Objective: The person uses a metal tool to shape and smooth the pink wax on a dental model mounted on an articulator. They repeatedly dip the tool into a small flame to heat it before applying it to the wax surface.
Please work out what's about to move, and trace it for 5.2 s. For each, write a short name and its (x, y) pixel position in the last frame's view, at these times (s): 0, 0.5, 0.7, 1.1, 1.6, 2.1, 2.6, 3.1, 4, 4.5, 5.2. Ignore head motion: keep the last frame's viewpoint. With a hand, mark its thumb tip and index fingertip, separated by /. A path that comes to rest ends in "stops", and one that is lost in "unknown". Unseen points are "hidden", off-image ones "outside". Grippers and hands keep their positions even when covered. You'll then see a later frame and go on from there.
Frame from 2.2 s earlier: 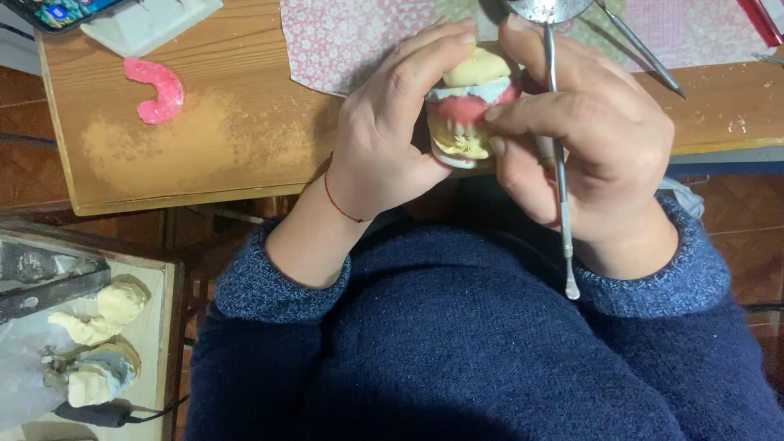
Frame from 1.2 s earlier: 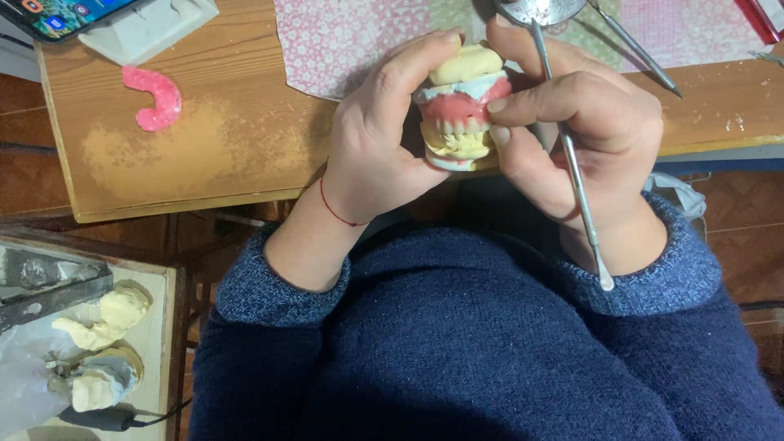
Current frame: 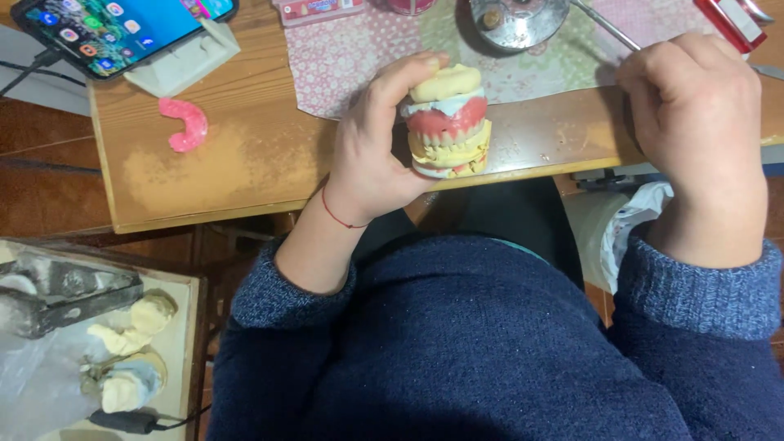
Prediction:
dental model with pink wax on a hinged articulator: (447, 120) (445, 125) (451, 115) (457, 96) (464, 108) (466, 107) (468, 107) (469, 109) (467, 116) (470, 115) (468, 123)
metal wax spatula with spoon-shaped end: (625, 39) (543, 33) stops
metal wax carver with dark blade and pointed end: (645, 38) (696, 19) (667, 4) outside outside outside outside outside outside outside (580, 64)
left hand: (474, 162)/(432, 65) (475, 162)/(439, 71) (479, 152)/(439, 61) (489, 136)/(450, 39) (489, 143)/(461, 56) (491, 146)/(461, 53) (495, 153)/(464, 53) (498, 158)/(462, 56) (498, 157)/(459, 62) (497, 163)/(457, 62) (500, 176)/(461, 72)
right hand: (638, 82)/(637, 86) (645, 8)/(636, 33) outside/(598, 16) outside/(607, 10) outside/(617, 7) outside/(604, 17) outside/(616, 5) outside/(612, 11) outside/(625, 1) outside/(631, 3) (686, 37)/(620, 68)

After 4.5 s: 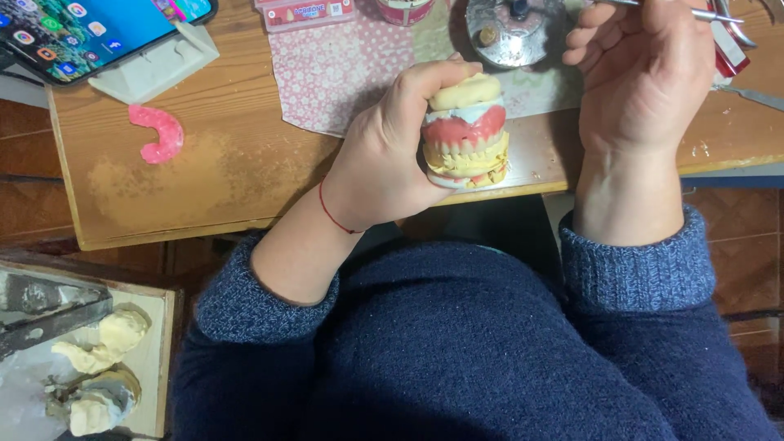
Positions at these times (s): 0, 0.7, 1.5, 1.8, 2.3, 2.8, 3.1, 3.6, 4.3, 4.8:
metal wax carver with dark blade and pointed end: (655, 6) (603, 86) (602, 137) (601, 128) (609, 128) (603, 129) (613, 125) (613, 143) (623, 151) (609, 123)
left hand: (492, 178)/(454, 76) (496, 192)/(460, 88) (491, 193)/(463, 86) (489, 191)/(463, 86) (488, 191)/(460, 84) (487, 187)/(456, 89) (483, 190)/(469, 85) (489, 192)/(472, 86) (481, 191)/(465, 95) (482, 187)/(463, 86)
right hand: (671, 0)/(623, 16) (685, 58)/(617, 85) (643, 132)/(605, 130) (645, 124)/(584, 130) (659, 120)/(598, 129) (644, 129)/(591, 129) (674, 113)/(639, 99) (635, 139)/(623, 129) (677, 159)/(624, 142) (666, 115)/(598, 130)

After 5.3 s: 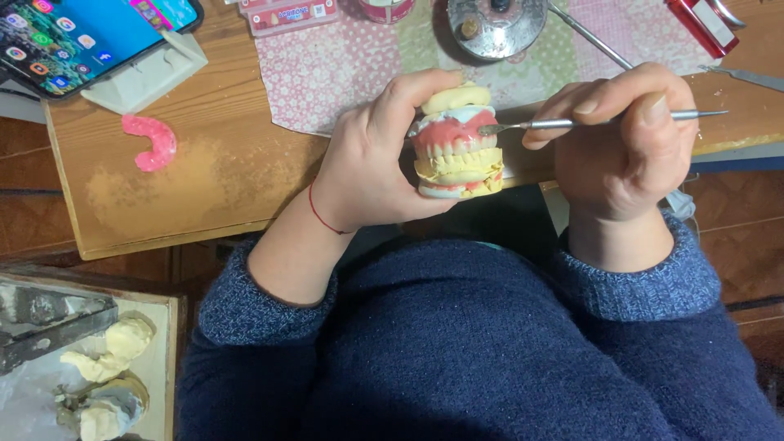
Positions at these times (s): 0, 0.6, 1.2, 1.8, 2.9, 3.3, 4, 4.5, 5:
dental model with pink wax on a hinged articulator: (457, 140) (450, 124) (449, 147) (454, 149) (468, 104) (459, 108) (404, 125) (382, 125) (413, 168)
metal wax carver with dark blade and pointed end: (603, 121) outside (526, 104) (540, 117) (529, 105) (533, 101) (537, 140) (666, 32) (617, 10)
left hand: (467, 185)/(446, 85) (460, 166)/(437, 69) (479, 182)/(442, 93) (481, 190)/(450, 94) (450, 177)/(438, 39) (398, 163)/(430, 40) (359, 64)/outside (374, 63)/(375, 5) (450, 140)/(469, 77)
right hand: (663, 101)/(593, 124) outside/(624, 3) (465, 198)/(518, 130) (468, 201)/(533, 146) (490, 156)/(525, 108) (485, 148)/(520, 103) (458, 218)/(521, 152) (600, 72)/(613, 62) (631, 27)/(638, 22)

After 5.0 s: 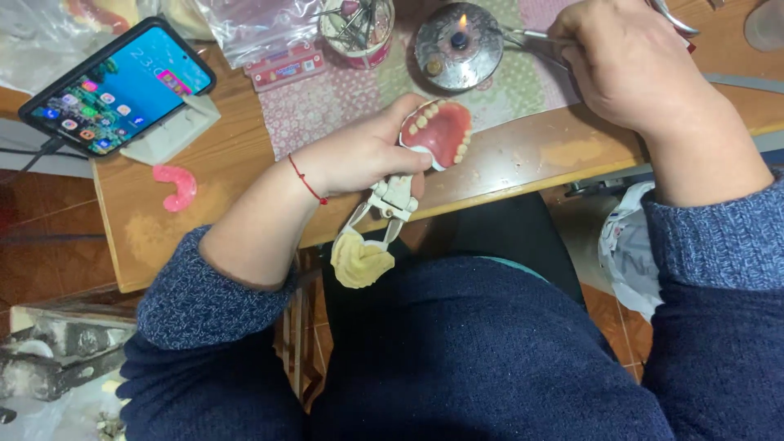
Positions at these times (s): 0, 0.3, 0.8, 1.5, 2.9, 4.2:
metal wax spatula with spoon-shaped end: (539, 53) (550, 61) (585, 100) (427, 185) (437, 163) (558, 81)
metal wax carver with dark blade and pointed end: (545, 37) (544, 53) stops
left hand: (427, 159)/(442, 106) (434, 162)/(448, 118) (431, 153)/(441, 111) (420, 147)/(437, 109) (427, 133)/(418, 119) (431, 158)/(426, 116)
right hand: (571, 46)/(574, 41) (573, 60)/(579, 46) (628, 114)/(609, 84) (440, 157)/(456, 170) (427, 150)/(426, 146) (572, 106)/(573, 92)

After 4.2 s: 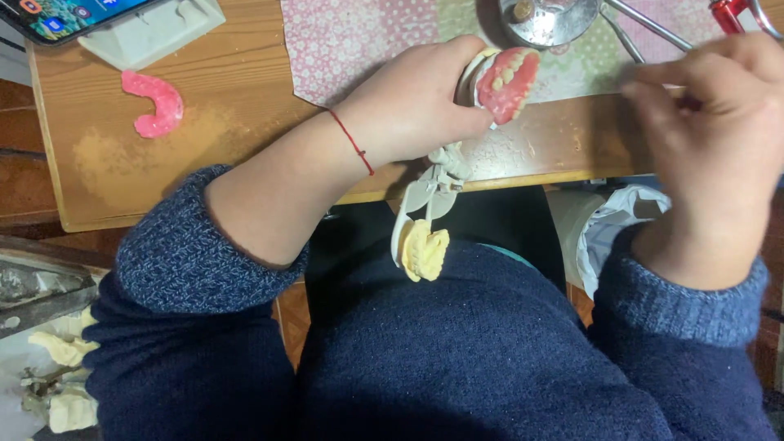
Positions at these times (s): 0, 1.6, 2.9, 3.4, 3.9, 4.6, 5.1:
dental model with pink wax on a hinged articulator: (456, 157) (454, 156) (449, 156) (437, 115) (421, 107) (477, 155) (468, 157)
metal wax carver with dark blade and pointed end: (649, 25) (649, 25) (649, 25) (649, 25) (733, 53) (710, 3) outside
left hand: (486, 124)/(488, 71) (484, 120)/(496, 64) (476, 121)/(492, 62) (473, 43)/outside (457, 26)/outside (515, 116)/(543, 36) (505, 114)/(521, 37)

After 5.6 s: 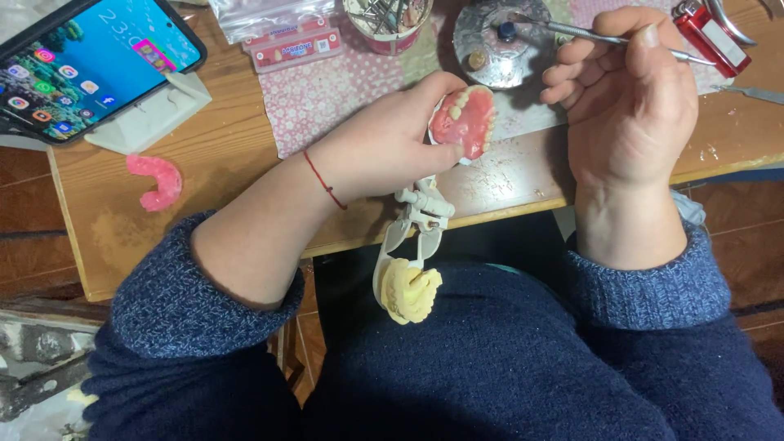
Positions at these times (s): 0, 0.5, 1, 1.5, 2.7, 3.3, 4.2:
metal wax carver with dark blade and pointed end: (611, 40) outside outside outside outside outside (517, 147)
right hand: (662, 38)/(615, 46) outside outside/(600, 2) outside/(619, 5) outside/(605, 11) outside (564, 144)/(531, 136)

